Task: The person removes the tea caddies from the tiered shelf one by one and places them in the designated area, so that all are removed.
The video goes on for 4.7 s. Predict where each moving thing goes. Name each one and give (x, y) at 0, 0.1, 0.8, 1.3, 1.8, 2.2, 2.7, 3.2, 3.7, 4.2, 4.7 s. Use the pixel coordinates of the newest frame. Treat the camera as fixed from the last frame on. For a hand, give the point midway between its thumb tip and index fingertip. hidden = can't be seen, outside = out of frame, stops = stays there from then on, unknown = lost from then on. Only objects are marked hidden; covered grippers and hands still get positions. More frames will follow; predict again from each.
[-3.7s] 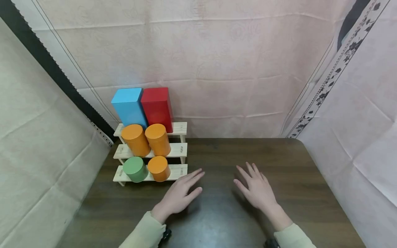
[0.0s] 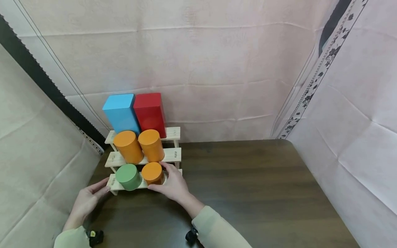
short orange cylindrical tea caddy: (153, 174) (153, 174) (153, 174) (154, 174) (155, 174) (169, 168) (190, 165) (203, 159) (204, 155) (199, 153) (199, 153)
right hand: (152, 173) (152, 173) (152, 172) (152, 173) (153, 172) (167, 167) (189, 163) (203, 158) (204, 153) (199, 151) (198, 151)

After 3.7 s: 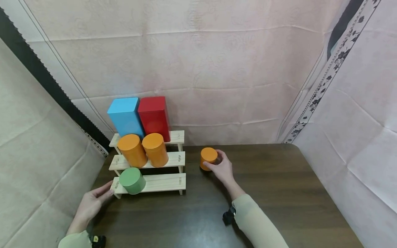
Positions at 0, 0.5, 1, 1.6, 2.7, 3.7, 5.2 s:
right hand: (208, 156) (203, 154) (202, 154) (202, 154) (203, 156) (207, 153) (175, 161)

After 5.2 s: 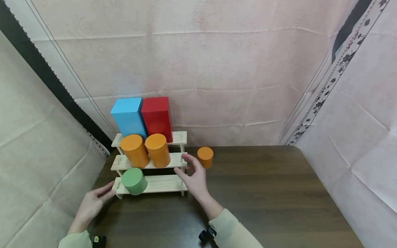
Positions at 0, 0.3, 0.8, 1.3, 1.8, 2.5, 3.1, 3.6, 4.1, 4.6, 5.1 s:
short green cylindrical tea caddy: (135, 181) (135, 181) (135, 181) (135, 181) (134, 180) (134, 181) (134, 181) (134, 182) (138, 182) (149, 184) (164, 186)
right hand: (177, 162) (164, 167) (145, 175) (137, 175) (133, 178) (131, 179) (131, 179) (131, 179) (136, 179) (147, 181) (163, 183)

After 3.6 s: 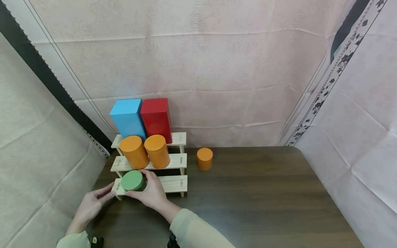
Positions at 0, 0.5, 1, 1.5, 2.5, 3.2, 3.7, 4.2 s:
short green cylindrical tea caddy: (134, 183) (138, 183) (148, 185) (163, 188) (214, 172) (224, 161) stops
right hand: (131, 180) (135, 180) (146, 182) (163, 184) (215, 169) (225, 158) stops

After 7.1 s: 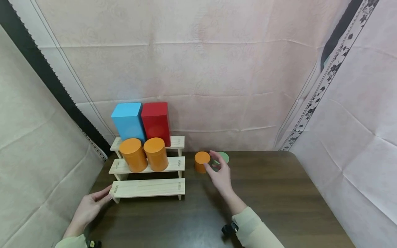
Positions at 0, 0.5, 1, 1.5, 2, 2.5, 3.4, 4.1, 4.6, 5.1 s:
left hand: (112, 189) (111, 189) (112, 189) (106, 175) (110, 172) (111, 169) stops
right hand: (205, 157) (184, 158) (174, 158) (167, 154) (161, 153) (161, 149) (156, 151) stops

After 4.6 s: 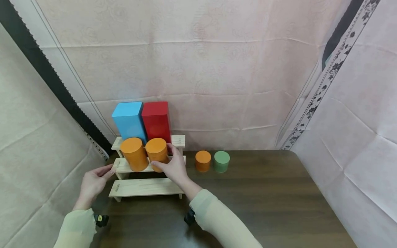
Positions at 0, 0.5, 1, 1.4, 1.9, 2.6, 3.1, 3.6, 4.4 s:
tall orange cylindrical tea caddy: (158, 154) (158, 154) (161, 154) (167, 153) (192, 153) (239, 156) stops
right hand: (157, 151) (158, 151) (160, 150) (167, 150) (193, 152) (238, 156) (245, 157) stops

